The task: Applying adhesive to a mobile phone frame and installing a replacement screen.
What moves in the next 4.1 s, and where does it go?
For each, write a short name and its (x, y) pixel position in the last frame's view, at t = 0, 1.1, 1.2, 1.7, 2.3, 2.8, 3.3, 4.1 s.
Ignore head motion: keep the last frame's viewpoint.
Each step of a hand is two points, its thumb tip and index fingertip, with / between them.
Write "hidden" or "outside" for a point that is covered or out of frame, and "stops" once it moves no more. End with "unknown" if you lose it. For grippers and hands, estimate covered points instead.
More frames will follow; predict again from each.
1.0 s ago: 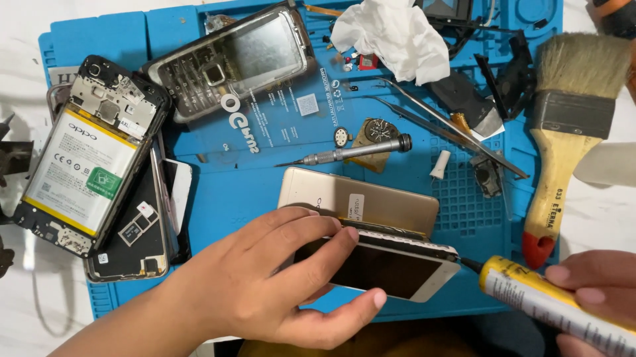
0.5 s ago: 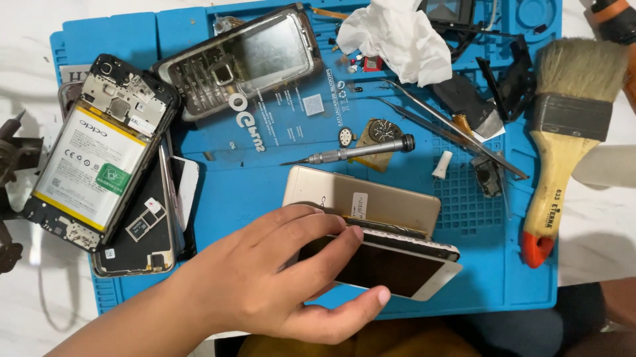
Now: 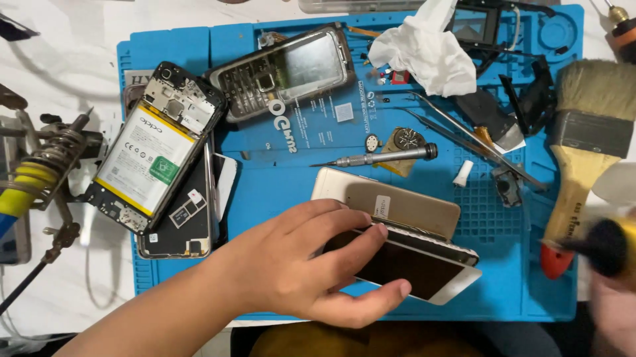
yellow and silver adhesive tube: (611, 248) (518, 145) (512, 148) (478, 203) (464, 215) (465, 217) (469, 223) (469, 228)
phone frame with white-bezel screen: (400, 264) (408, 251) (410, 248) (408, 246) (400, 246) (400, 248) (403, 245) (403, 244)
left hand: (401, 292)/(389, 253) (391, 242)/(416, 249) (390, 244)/(415, 251) (359, 291)/(371, 225) (352, 280)/(362, 236) (357, 280)/(359, 240) (357, 290)/(362, 238) (356, 284)/(361, 238)
right hand: (588, 253)/(612, 196) (508, 154)/(491, 134) (505, 155)/(493, 132) (467, 213)/(459, 174) (431, 232)/(427, 187) (427, 232)/(422, 188) (425, 243)/(421, 192) (439, 250)/(433, 195)

